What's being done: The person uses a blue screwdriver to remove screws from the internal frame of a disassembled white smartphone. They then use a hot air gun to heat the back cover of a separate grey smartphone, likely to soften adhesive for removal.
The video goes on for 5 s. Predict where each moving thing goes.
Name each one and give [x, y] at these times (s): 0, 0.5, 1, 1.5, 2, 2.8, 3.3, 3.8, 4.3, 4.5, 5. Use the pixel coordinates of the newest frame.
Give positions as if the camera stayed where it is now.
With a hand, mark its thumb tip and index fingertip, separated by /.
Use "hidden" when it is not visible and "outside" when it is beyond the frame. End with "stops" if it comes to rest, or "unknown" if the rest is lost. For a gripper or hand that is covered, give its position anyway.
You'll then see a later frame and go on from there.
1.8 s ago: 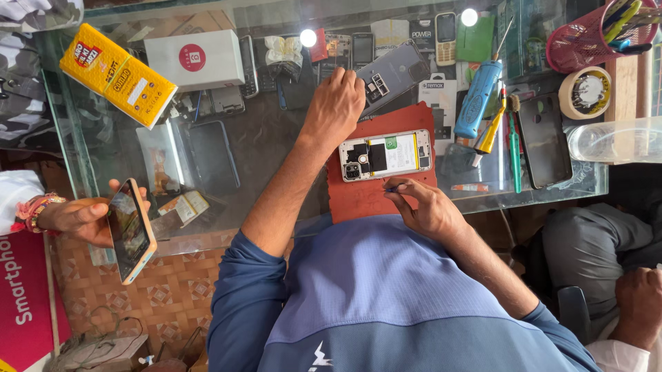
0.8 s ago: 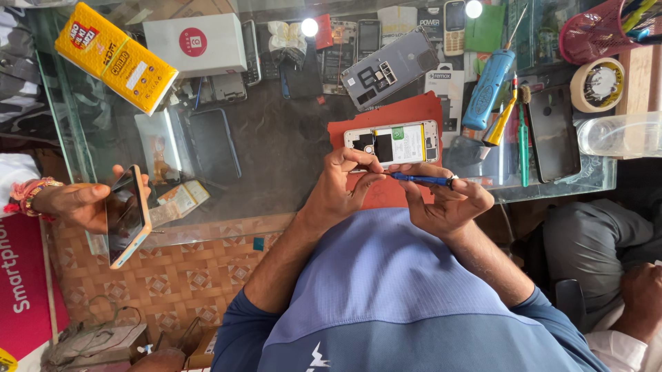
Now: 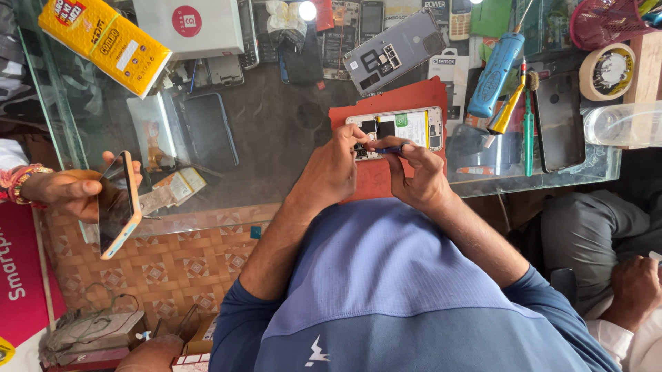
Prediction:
blue screwdriver: [389, 150] [379, 124] [369, 135] [359, 152] [355, 155] [361, 155] [361, 154] [357, 158] [427, 130] [440, 136] [413, 154]
left hand: [354, 151]/[356, 131] [343, 134]/[339, 109] [338, 147]/[334, 123] [334, 160]/[329, 139] [340, 160]/[330, 143] [356, 160]/[348, 109] [342, 94]/[349, 79] [376, 56]/[375, 63] [368, 88]/[367, 81] [355, 122]/[347, 114] [372, 154]/[349, 138]
right hand: [388, 152]/[404, 146] [381, 125]/[397, 123] [372, 140]/[382, 132] [362, 156]/[367, 146] [349, 157]/[364, 148] [347, 164]/[371, 160] [349, 160]/[373, 163] [364, 161]/[365, 165] [405, 137]/[453, 128] [420, 138]/[473, 134] [395, 159]/[445, 157]

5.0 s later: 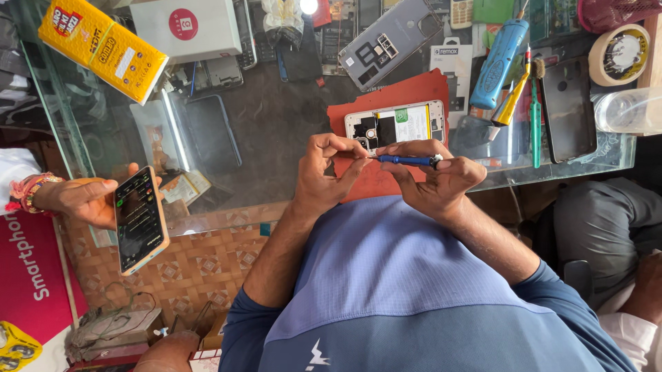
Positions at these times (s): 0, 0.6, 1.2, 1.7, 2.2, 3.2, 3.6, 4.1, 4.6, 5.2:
blue screwdriver: [405, 159] [381, 152] [390, 146] [396, 148] [394, 152] [379, 150] [379, 153] [374, 158] stops
left hand: [366, 159]/[342, 144] [367, 160]/[354, 135] [354, 155]/[357, 134] [373, 160]/[369, 155] [375, 161]/[366, 160] [354, 158]/[366, 151] [370, 160]/[363, 138] [372, 161]/[345, 111] [374, 159]/[345, 111] [346, 152]/[347, 114]
right hand: [388, 165]/[436, 163] [379, 158]/[395, 152] [387, 154]/[405, 148] [392, 155]/[417, 147] [389, 159]/[415, 153] [379, 156]/[392, 150] [367, 159]/[391, 154] [360, 161]/[385, 155] [358, 163]/[385, 166] [366, 164]/[388, 169]

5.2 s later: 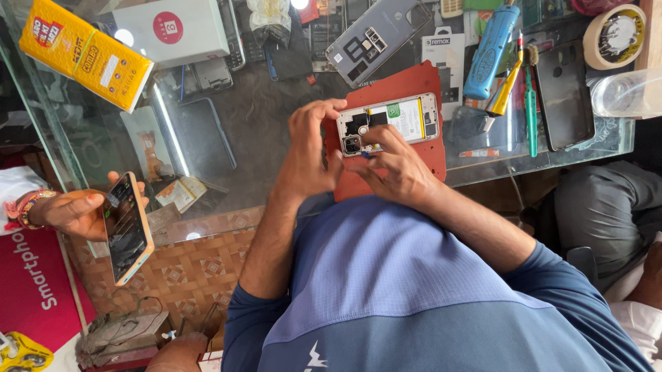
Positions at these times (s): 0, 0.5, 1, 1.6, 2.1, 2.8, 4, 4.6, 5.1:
disassembled white smartphone: [388, 124] [388, 123] [388, 123] [388, 123] [364, 124] [360, 127] stops
blue screwdriver: [367, 155] [365, 159] [360, 162] [444, 123] [424, 129] [435, 142] [414, 96] stops
left hand: [337, 150]/[335, 113] [366, 17]/[366, 18] [364, 23]/[360, 35] [357, 44]/[353, 39] [362, 122]/[360, 121] [392, 143]/[367, 125] [398, 109]/[391, 82] [403, 157]/[387, 110] [400, 149]/[393, 111]
right hand: [358, 162]/[380, 165] [367, 158]/[376, 164] [372, 169]/[366, 169] [427, 134]/[466, 105] [410, 138]/[451, 106] [417, 143]/[467, 143] [413, 103]/[435, 91] [392, 98]/[421, 91] [387, 96]/[425, 89]

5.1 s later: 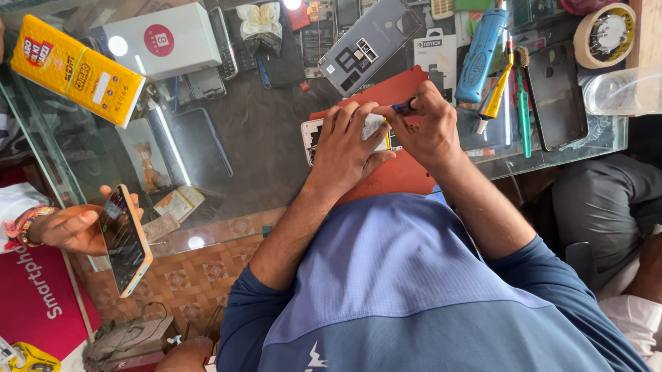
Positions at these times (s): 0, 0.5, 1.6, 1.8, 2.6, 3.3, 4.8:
disassembled white smartphone: [351, 135] [352, 136] [364, 136] [364, 136] [364, 136] [368, 132] [361, 140]
blue screwdriver: [401, 106] [403, 105] [420, 102] [452, 106] [460, 120] [396, 151] [396, 135]
left hand: [395, 158]/[387, 121] [396, 158]/[389, 117] [383, 137]/[368, 99] [365, 78]/[363, 70] [375, 61]/[367, 62] [356, 171]/[348, 112] [338, 177]/[328, 119]
right hand: [381, 107]/[417, 99] [385, 105]/[421, 93] [404, 107]/[438, 97] [433, 110]/[477, 106] [441, 125]/[484, 119] [380, 159]/[389, 124] [381, 155]/[392, 107]

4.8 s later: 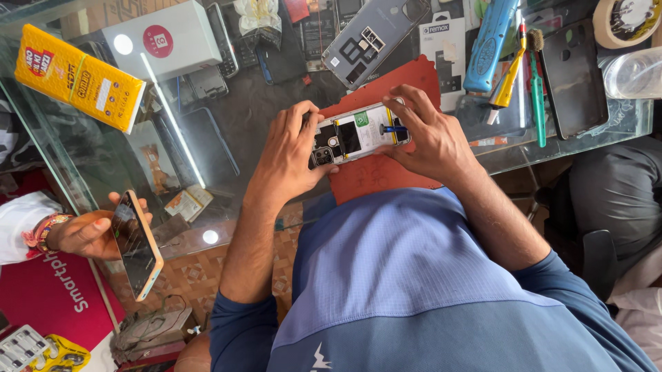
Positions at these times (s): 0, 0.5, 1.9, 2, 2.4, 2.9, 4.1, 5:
disassembled white smartphone: [358, 135] [364, 152] [362, 167] [362, 167] [367, 162] [374, 162] [368, 162] [364, 145]
blue screwdriver: [393, 129] [404, 148] [391, 163] [392, 163] [396, 156] [428, 144] [424, 166] [423, 107]
left hand: [336, 174]/[323, 115] [350, 171]/[336, 152] [345, 171]/[342, 167] [346, 169]/[341, 167] [357, 169]/[344, 166] [356, 167]/[344, 169] [346, 171]/[341, 166] [339, 147]/[332, 141]
right hand: [379, 150]/[387, 100] [397, 150]/[400, 137] [385, 170]/[381, 160] [383, 168]/[383, 160] [397, 168]/[392, 156] [416, 159]/[414, 144] [400, 158]/[409, 148] [411, 113]/[399, 122]

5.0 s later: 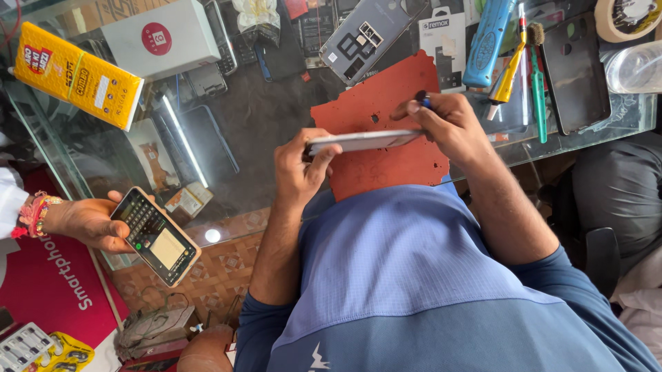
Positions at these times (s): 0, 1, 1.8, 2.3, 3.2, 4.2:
disassembled white smartphone: [364, 142] [360, 149] [366, 149] [364, 147] [371, 123] [371, 123]
blue screwdriver: [424, 101] [382, 140] [400, 151] [386, 159] [397, 165] [425, 139]
left hand: [338, 144]/[331, 138] [312, 130]/[331, 134] [362, 157]/[352, 145] [350, 150]/[355, 143] [366, 47]/[364, 49] [384, 137]/[375, 126]
right hand: [412, 107]/[399, 117] [389, 141]/[368, 130] [399, 150]/[391, 141] [393, 159]/[379, 146] [404, 153]/[395, 145] [418, 144]/[448, 136]

